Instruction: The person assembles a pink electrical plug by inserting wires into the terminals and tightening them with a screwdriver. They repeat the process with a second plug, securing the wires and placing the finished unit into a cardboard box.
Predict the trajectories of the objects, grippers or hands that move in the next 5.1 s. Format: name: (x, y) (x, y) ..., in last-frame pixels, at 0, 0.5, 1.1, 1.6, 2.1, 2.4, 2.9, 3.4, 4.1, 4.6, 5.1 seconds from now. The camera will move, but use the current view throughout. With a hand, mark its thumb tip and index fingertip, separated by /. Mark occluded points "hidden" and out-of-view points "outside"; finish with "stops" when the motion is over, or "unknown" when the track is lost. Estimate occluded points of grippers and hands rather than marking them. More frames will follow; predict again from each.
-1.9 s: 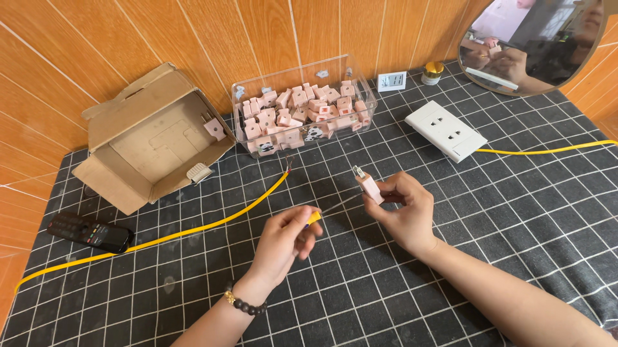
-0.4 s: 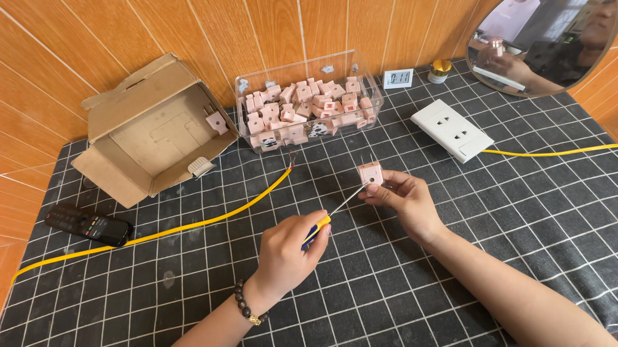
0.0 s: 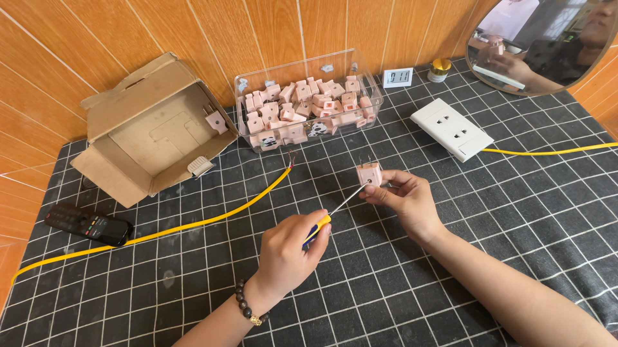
yellow and blue screwdriver: (325, 220) (322, 220) (318, 220) (318, 220) (318, 220) (318, 220) (318, 220) (312, 213) (302, 202) (319, 226) (315, 219)
pink plug: (369, 174) (371, 194) (232, 150) (205, 133) stops
pink plug casing: hidden hidden hidden hidden hidden hidden hidden (360, 192) (378, 179) (372, 188) (367, 189)
left hand: (328, 226)/(325, 215) (326, 225)/(326, 208) (222, 156)/(217, 148) (202, 134)/(196, 129) (232, 118)/(239, 124) (256, 108)/(269, 116) (290, 93)/(291, 117) (350, 224)/(353, 216) (309, 213)/(302, 197) (318, 234)/(317, 221) (314, 226)/(313, 211)
right hand: (367, 189)/(368, 183) (368, 201)/(374, 185) (344, 242)/(342, 199) (347, 238)/(338, 216) (346, 239)/(337, 222) (346, 237)/(340, 227) (354, 218)/(340, 206) (371, 190)/(351, 184) (390, 176)/(362, 169) (384, 186)/(357, 177) (378, 191)/(357, 177)

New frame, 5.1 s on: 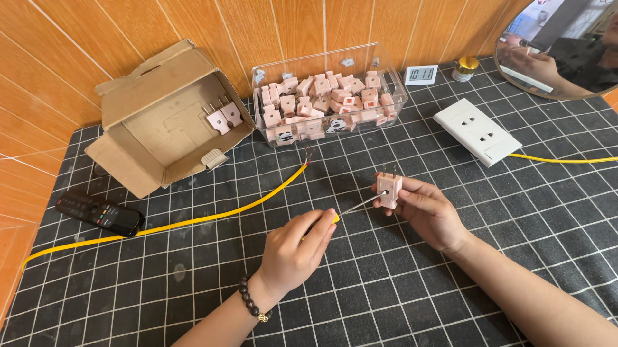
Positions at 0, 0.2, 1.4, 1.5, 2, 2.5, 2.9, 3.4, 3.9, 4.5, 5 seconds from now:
yellow and blue screwdriver: (335, 219) (334, 217) (327, 212) (324, 211) (324, 218) (322, 216) (325, 219) (327, 216) (326, 214) (329, 213) (333, 215)
left hand: (333, 226)/(334, 211) (331, 223)/(332, 210) (326, 219)/(330, 199) (315, 210)/(323, 203) (311, 209)/(324, 215) (322, 215)/(324, 207) (314, 208)/(326, 216) (326, 216)/(329, 213) (316, 209)/(323, 211) (333, 219)/(330, 207) (334, 222)/(332, 209)
right hand: (400, 192)/(377, 177) (394, 195)/(378, 178) (387, 200)/(385, 177) (385, 201)/(380, 180) (382, 202)/(377, 183) (378, 202)/(373, 184) (380, 201)/(376, 183) (381, 197)/(376, 183) (381, 197)/(379, 177) (379, 198)/(386, 176) (388, 186)/(386, 170)

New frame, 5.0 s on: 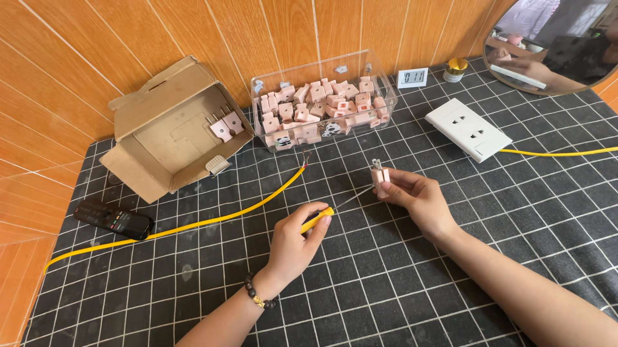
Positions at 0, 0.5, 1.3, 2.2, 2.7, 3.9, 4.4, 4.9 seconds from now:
left hand: (328, 219)/(327, 207) (325, 220)/(329, 211) (323, 223)/(338, 221) (317, 207)/(324, 201) (314, 208)/(324, 210) (326, 214)/(324, 202) (330, 218)/(331, 206) (325, 215)/(324, 201)
right hand: (380, 184)/(379, 169) (396, 178)/(373, 172) (390, 185)/(368, 175) (381, 191)/(375, 177) (381, 190)/(376, 175) (374, 194)/(380, 171) (376, 195)/(384, 172) (397, 180)/(385, 171)

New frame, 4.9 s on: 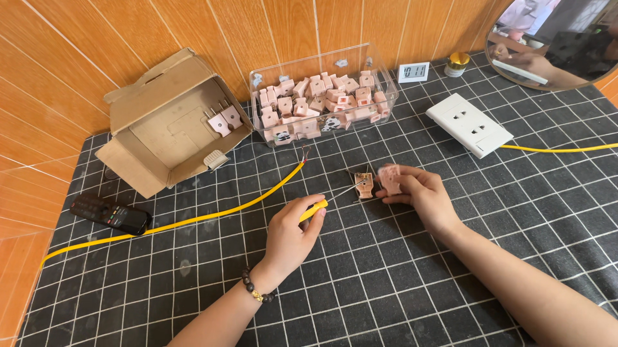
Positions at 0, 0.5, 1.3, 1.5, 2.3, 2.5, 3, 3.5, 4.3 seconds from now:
yellow and blue screwdriver: (321, 205) (319, 205) (320, 207) (320, 206) (317, 205) (318, 204) (318, 205) (321, 208) (328, 217)
pink plug casing: (389, 179) (402, 167) stops
pink plug casing half: (364, 185) (364, 185) (362, 186) (371, 186) (420, 166) (421, 164) (425, 158) stops
metal plug prong: hidden hidden hidden hidden (364, 184) (364, 184) (373, 178) (382, 175) (381, 188)
left hand: (323, 211)/(323, 197) (323, 211)/(321, 197) (324, 212)/(324, 198) (324, 212)/(323, 198) (322, 211)/(321, 197) (321, 210)/(321, 198) (322, 212)/(322, 198) (324, 214)/(325, 200) (326, 217)/(331, 211)
right hand: (396, 176)/(384, 167) (406, 164)/(403, 158) (367, 202)/(369, 165) (371, 202)/(372, 161) (403, 179)/(405, 162) (403, 173)/(398, 160) (384, 189)/(379, 185) (390, 179)/(384, 170) (383, 188)/(377, 183)

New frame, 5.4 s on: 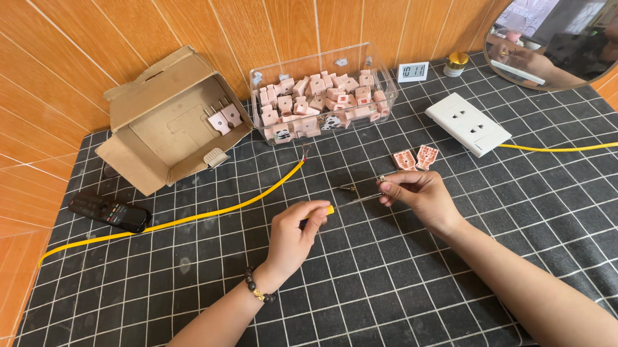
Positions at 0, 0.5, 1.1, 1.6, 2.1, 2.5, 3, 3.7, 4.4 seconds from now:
metal plug prong: (349, 188) (349, 188) (349, 188) (349, 188) (349, 188) (350, 188) (353, 189) (364, 185) (378, 181)
right hand: (381, 187)/(378, 182) (381, 186)/(377, 181) (383, 183)/(380, 179) (380, 185)/(376, 179) (388, 173)/(379, 172) (358, 213)/(351, 197) (365, 204)/(361, 192) (378, 193)/(371, 186) (385, 187)/(380, 178)

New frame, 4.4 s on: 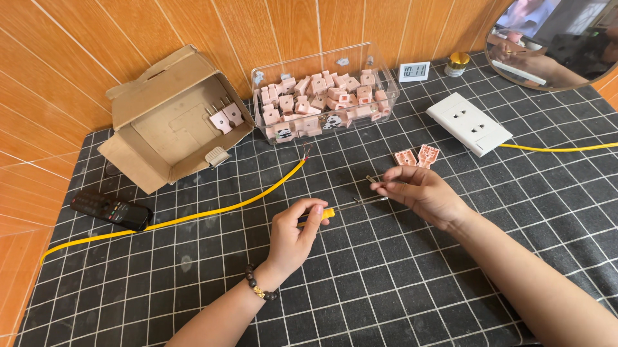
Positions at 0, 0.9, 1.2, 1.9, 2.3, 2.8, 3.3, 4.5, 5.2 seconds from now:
yellow and blue screwdriver: (328, 213) (328, 212) (330, 211) (337, 213) (332, 209) (331, 214) (329, 209) (253, 170) (253, 173)
metal plug prong: (379, 180) (385, 187) (385, 188) (385, 191) (386, 188) (384, 188) (386, 187) (382, 183) (384, 182)
left hand: (320, 206)/(328, 204) (330, 213)/(332, 209) (328, 213)/(332, 212) (336, 217)/(339, 212) (330, 211)/(334, 203) (325, 210)/(331, 211) (331, 213)/(331, 199) (254, 174)/(251, 166) (281, 186)/(286, 176)

